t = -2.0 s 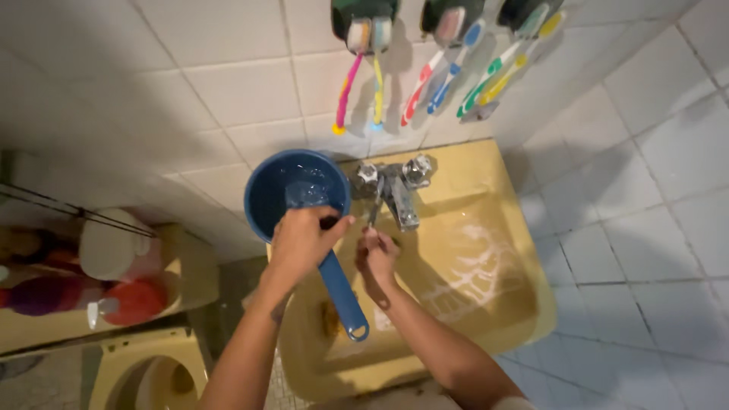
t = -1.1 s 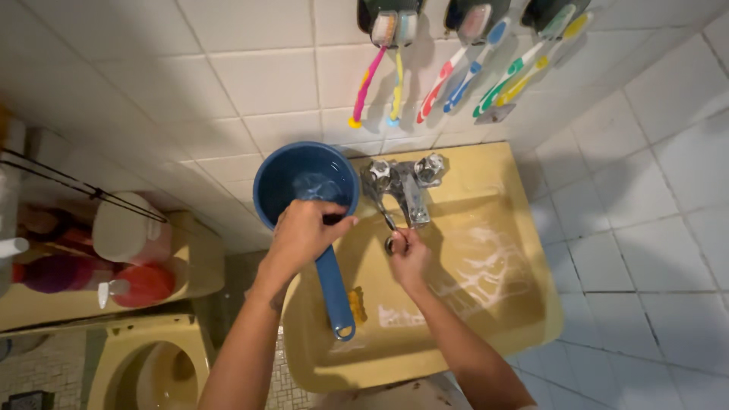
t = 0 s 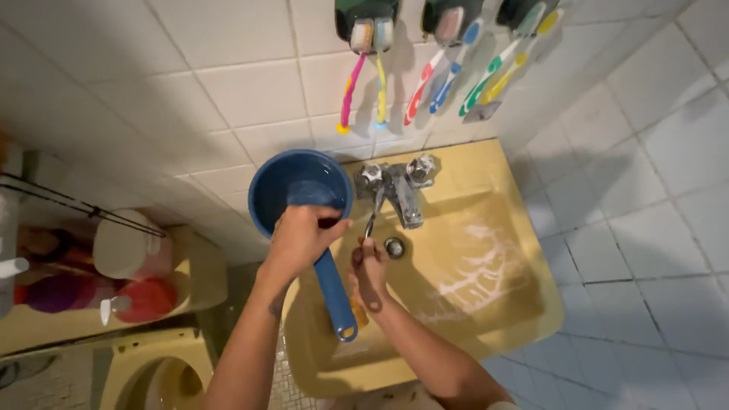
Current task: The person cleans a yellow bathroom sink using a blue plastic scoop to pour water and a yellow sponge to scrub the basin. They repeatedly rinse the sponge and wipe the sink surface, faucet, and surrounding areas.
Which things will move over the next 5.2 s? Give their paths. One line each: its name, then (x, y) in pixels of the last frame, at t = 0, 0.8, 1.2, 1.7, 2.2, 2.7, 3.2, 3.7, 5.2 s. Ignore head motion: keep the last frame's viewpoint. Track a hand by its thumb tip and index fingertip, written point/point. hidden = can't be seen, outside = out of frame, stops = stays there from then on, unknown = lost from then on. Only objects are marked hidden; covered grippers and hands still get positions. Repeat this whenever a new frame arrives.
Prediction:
black and gray toothbrush: (371, 221) (433, 199) (439, 206) (452, 201) (456, 197) (448, 197) (449, 198) (418, 219) (447, 175)
left hand: (348, 226)/(337, 216) (349, 231)/(331, 213) (393, 246)/(385, 233) (417, 255)/(400, 216) (412, 252)/(403, 214) (411, 250)/(405, 216) (412, 247)/(405, 216) (409, 244)/(406, 219) (404, 241)/(405, 216)
right hand: (366, 244)/(360, 249) (454, 211)/(456, 210) (458, 211)/(458, 211) (469, 206)/(471, 206) (472, 201)/(474, 202) (470, 196)/(471, 197) (474, 199)/(475, 199) (423, 227)/(419, 222) (459, 175)/(449, 178)

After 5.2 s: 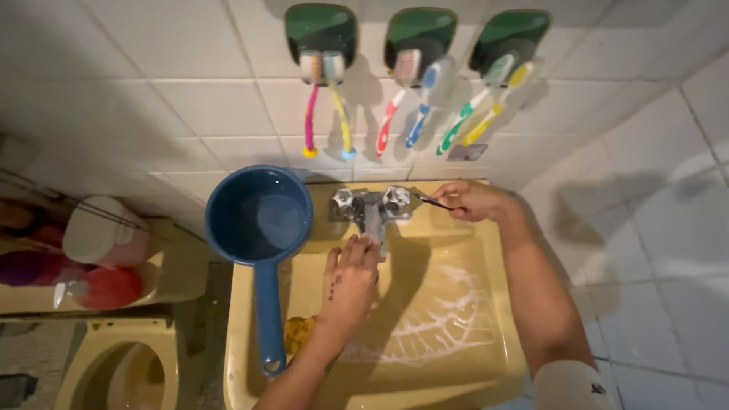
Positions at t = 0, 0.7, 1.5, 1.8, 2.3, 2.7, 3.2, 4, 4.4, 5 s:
blue plastic scoop: (260, 225) (260, 225) (260, 225) (260, 225) (260, 225) (260, 225) (261, 237) (252, 248) stops
black and gray toothbrush: (433, 202) (388, 216) (397, 215) (405, 213) (383, 213) (387, 229) (358, 232) (364, 241) (348, 230) (349, 238)
left hand: (368, 269)/(372, 243) (371, 271)/(378, 243) (372, 272)/(379, 245) (374, 268)/(379, 243) (373, 272)/(378, 242) (372, 298)/(372, 258) (288, 288)/(239, 255) (263, 299)/(233, 255) (266, 292)/(236, 248) (265, 291)/(236, 246)
right hand: (444, 203)/(435, 204) (396, 240)/(400, 221) (411, 225)/(398, 212) (421, 222)/(406, 213) (394, 222)/(384, 207) (402, 236)/(389, 221) (379, 257)/(362, 224) (376, 284)/(372, 250) (345, 254)/(340, 248) (345, 253)/(340, 252)

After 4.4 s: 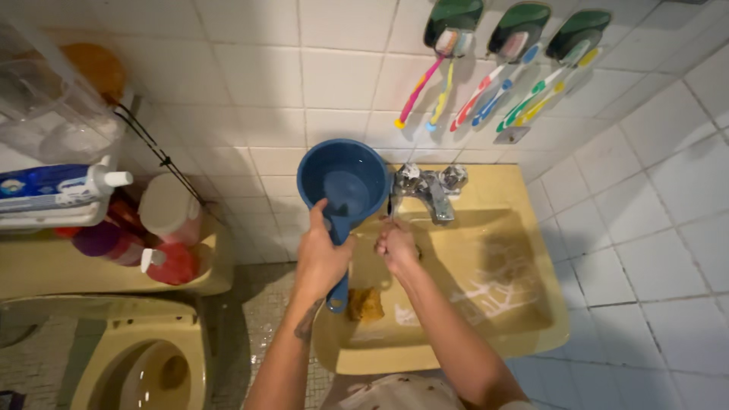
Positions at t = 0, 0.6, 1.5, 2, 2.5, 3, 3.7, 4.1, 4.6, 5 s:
black and gray toothbrush: (390, 206) (391, 214) (413, 215) (426, 216) (443, 211) (436, 216) (461, 209) (461, 201) (467, 193) (460, 194)
left hand: (350, 235)/(322, 198) (348, 235)/(320, 197) (351, 172)/(340, 181) (396, 149)/(403, 154) (368, 166)/(365, 164) (431, 266)/(427, 260) (436, 242)/(423, 211) (434, 230)/(426, 207) stops
right hand: (386, 229)/(382, 222) (387, 227)/(381, 227) (450, 222)/(444, 213) (441, 228)/(440, 223) (456, 224)/(449, 212) (450, 229)/(444, 221) (483, 218)/(479, 215) (485, 208)/(480, 207) (489, 191)/(483, 192) (480, 193)/(480, 194)

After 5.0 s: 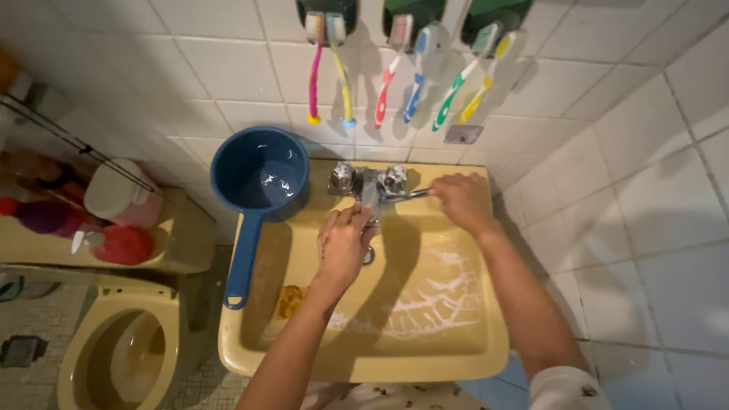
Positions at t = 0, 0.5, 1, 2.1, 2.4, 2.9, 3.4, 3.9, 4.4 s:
black and gray toothbrush: (416, 194) (422, 193) (436, 196) (419, 217) (423, 239) (422, 241) (409, 237) (405, 244) (409, 234)
left hand: (375, 233)/(370, 209) (378, 232)/(371, 208) (377, 235)/(370, 209) (365, 256)/(362, 216) (364, 257)/(369, 214) (361, 261)/(371, 226) (364, 261)/(371, 228) (367, 252)/(372, 212) (371, 255)/(373, 219)
right hand: (436, 194)/(437, 195) (441, 192)/(441, 193) (453, 195)/(455, 196) (439, 222)/(436, 217) (449, 244)/(442, 242) (449, 244)/(445, 245) (434, 245)/(432, 244) (427, 251)/(426, 249) (434, 240)/(432, 239)

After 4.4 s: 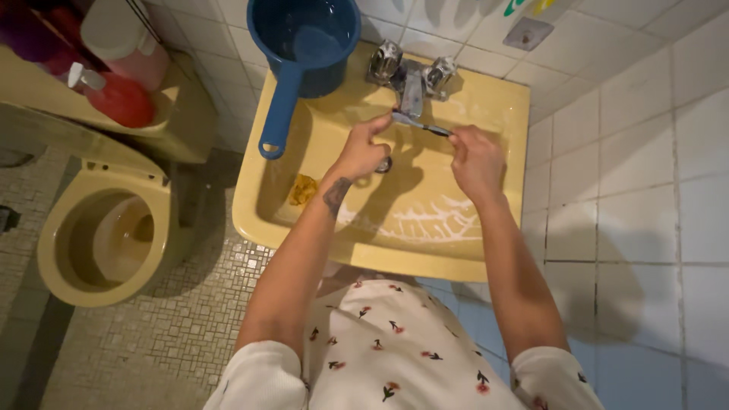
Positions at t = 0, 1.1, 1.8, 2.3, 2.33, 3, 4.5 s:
black and gray toothbrush: (432, 129) (432, 117) (439, 47) (432, 47) (432, 47) (424, 50) (453, 47)
left hand: (384, 148)/(394, 110) (402, 116)/(395, 95) (409, 139)/(400, 124) (410, 144)/(401, 124) (410, 142)/(401, 122) (412, 135)/(407, 116) (422, 134)/(411, 87)
right hand: (456, 138)/(455, 137) (446, 149)/(440, 130) (465, 62)/(430, 67) (463, 51)/(432, 67) (462, 51)/(432, 67) (454, 45)/(432, 53) (489, 52)/(460, 46)

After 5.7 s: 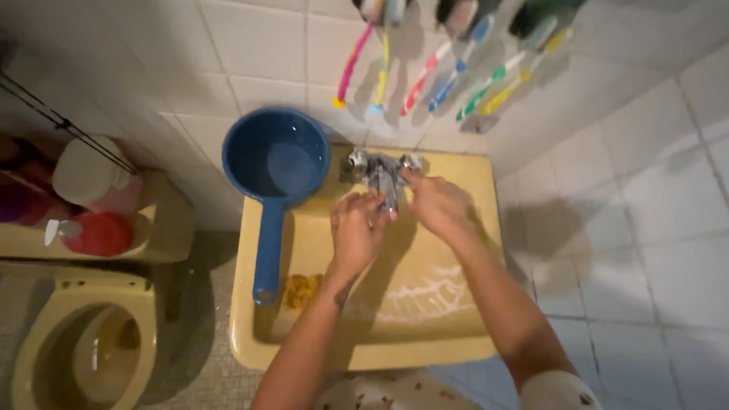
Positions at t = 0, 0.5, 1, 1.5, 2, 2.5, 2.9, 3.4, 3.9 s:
blue plastic scoop: (276, 165) (276, 165) (276, 165) (276, 165) (276, 165) (276, 165) (290, 204) (334, 282) (328, 282)
black and gray toothbrush: (401, 172) (417, 199) (412, 206) (409, 200) (407, 209) (443, 218) (396, 260) (391, 276) (387, 288)
left hand: (390, 215)/(383, 195) (386, 221)/(379, 201) (387, 222)/(380, 202) (375, 243)/(366, 224) (261, 263)/(281, 259) (239, 214)/(287, 231) (297, 241)/(288, 258) (334, 324)/(325, 329) (330, 321)/(319, 328)
right hand: (416, 199)/(405, 178) (422, 220)/(424, 199) (416, 224)/(416, 208) (428, 209)/(426, 205) (416, 212)/(420, 213) (454, 233)/(459, 230) (404, 276)/(398, 274) (365, 259)/(361, 248) (368, 249)/(362, 256)

